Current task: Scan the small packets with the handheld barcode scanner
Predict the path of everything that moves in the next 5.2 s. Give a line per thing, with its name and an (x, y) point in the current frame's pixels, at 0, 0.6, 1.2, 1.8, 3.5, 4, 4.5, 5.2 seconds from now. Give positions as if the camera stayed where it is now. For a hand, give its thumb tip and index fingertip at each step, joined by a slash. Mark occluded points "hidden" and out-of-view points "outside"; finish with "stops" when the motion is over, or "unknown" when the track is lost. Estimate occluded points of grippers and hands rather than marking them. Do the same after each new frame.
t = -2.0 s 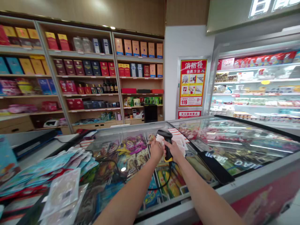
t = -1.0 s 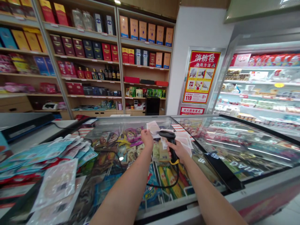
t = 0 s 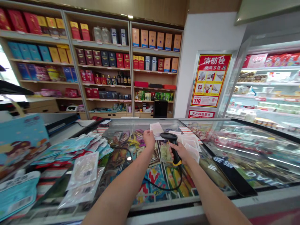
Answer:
black and yellow barcode scanner: (173, 144) (131, 155) (106, 167) (158, 145) (179, 146) (179, 146) (162, 148) (108, 164)
small white packet: (157, 131) (100, 151) (74, 179) (83, 173) stops
small white packet: hidden hidden hidden (175, 142) (162, 135) (162, 134) (134, 146) (64, 177)
left hand: (151, 131)/(150, 132) (93, 150)/(92, 152) (66, 173)/(69, 166) (145, 148)/(147, 146) (157, 137)/(156, 136) (158, 136)/(157, 135) unknown
right hand: (168, 143)/(170, 145) (124, 156)/(130, 157) (97, 174)/(106, 169) (153, 144)/(156, 146) (174, 146)/(177, 150) (173, 146)/(175, 148) (156, 148)/(160, 149) (97, 170)/(107, 166)

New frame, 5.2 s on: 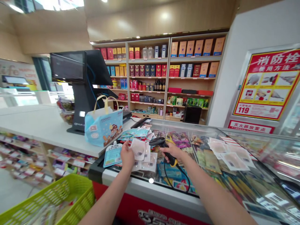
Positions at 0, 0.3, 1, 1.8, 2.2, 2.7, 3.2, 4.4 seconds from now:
black and yellow barcode scanner: (164, 148) (164, 149) (215, 142) (228, 145) (219, 149) (218, 150) (213, 147) (173, 145)
small white packet: hidden hidden hidden (199, 134) (196, 133) (196, 133) (191, 133) (143, 151)
right hand: (159, 149)/(162, 149) (157, 150)/(160, 149) (208, 140)/(210, 143) (223, 142)/(221, 143) (214, 146)/(213, 149) (213, 148)/(213, 150) (208, 146)/(208, 148) (168, 146)/(170, 147)

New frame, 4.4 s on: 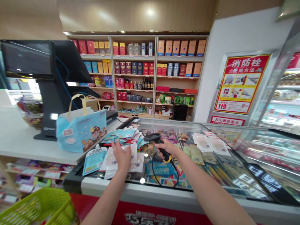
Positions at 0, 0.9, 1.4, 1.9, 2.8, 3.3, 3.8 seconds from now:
black and yellow barcode scanner: (159, 144) (206, 138) (205, 139) (203, 141) (199, 140) (173, 139) (146, 146)
small white packet: hidden (195, 136) (183, 130) (183, 130) (165, 131) (152, 131) (119, 146)
left hand: (129, 145)/(120, 139) (195, 141)/(196, 143) (177, 130)/(177, 130) (177, 130)/(176, 131) unknown
right hand: (154, 146)/(156, 146) (200, 135)/(202, 140) (200, 137)/(200, 140) (197, 140)/(200, 144) (194, 139)/(193, 141) (168, 139)/(170, 142) (140, 148)/(145, 149)

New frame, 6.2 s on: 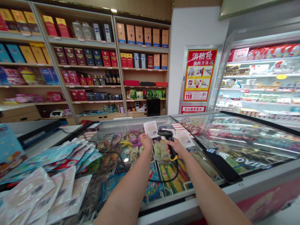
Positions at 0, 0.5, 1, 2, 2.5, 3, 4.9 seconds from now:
black and yellow barcode scanner: (169, 141) (167, 142) (137, 148) (83, 173) (140, 146) (174, 137) (166, 145)
small white packet: (151, 129) (150, 131) (117, 138) (53, 190) (48, 188) stops
small white packet: hidden hidden hidden hidden hidden (165, 133) (145, 133)
left hand: (146, 134)/(145, 134) (145, 136)/(144, 135) (109, 146)/(108, 143) (28, 187)/(28, 178) (126, 146)/(128, 142) (163, 135)/(161, 135) (139, 136)/(139, 137)
right hand: (164, 141)/(167, 144) (161, 141)/(165, 144) (129, 150)/(136, 151) (67, 183)/(82, 176) (133, 148)/(138, 149) (167, 135)/(170, 137) (161, 145)/(163, 147)

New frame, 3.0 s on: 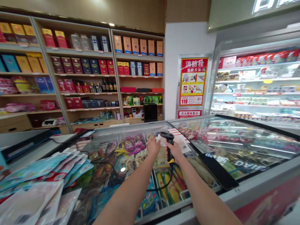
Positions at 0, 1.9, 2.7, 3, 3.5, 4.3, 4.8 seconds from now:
black and yellow barcode scanner: (169, 142) (161, 151) (141, 156) (110, 167) (81, 182) (158, 146) (166, 145)
small white packet: (161, 139) (140, 140) (117, 145) (74, 160) (19, 202) outside outside
small white packet: hidden hidden (153, 151) (153, 151) (153, 151) (153, 151) (154, 145)
left hand: (159, 141)/(157, 142) (134, 144)/(135, 144) (109, 150)/(110, 149) (64, 167)/(64, 164) (8, 201)/(7, 191) (146, 146)/(144, 145) (148, 145)/(147, 146)
right hand: (162, 141)/(166, 143) (156, 152)/(159, 153) (133, 160)/(140, 160) (101, 173)/(110, 171) (65, 192)/(80, 185) (152, 147)/(154, 147) (159, 145)/(163, 148)

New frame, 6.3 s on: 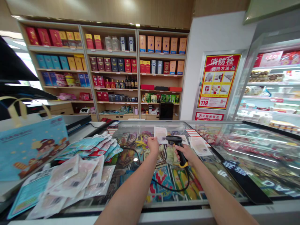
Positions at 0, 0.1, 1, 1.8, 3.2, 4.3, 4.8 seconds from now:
black and yellow barcode scanner: (179, 147) (175, 145) (114, 157) (146, 148) (182, 143) (174, 146) (140, 150)
small white packet: (161, 135) (157, 134) (82, 154) (78, 161) stops
small white packet: (183, 139) (183, 139) (183, 139) (183, 139) (162, 132) (157, 134) (112, 137)
left hand: (155, 137)/(155, 139) (151, 137)/(151, 138) (75, 158)/(74, 150) (127, 144)/(127, 139) (160, 136)/(160, 135) (155, 140)/(154, 138) (109, 144)/(111, 143)
right hand: (173, 146)/(175, 147) (170, 146)/(172, 147) (103, 160)/(112, 160) (140, 150)/(145, 151) (177, 142)/(179, 145) (168, 146)/(171, 148) (133, 153)/(138, 154)

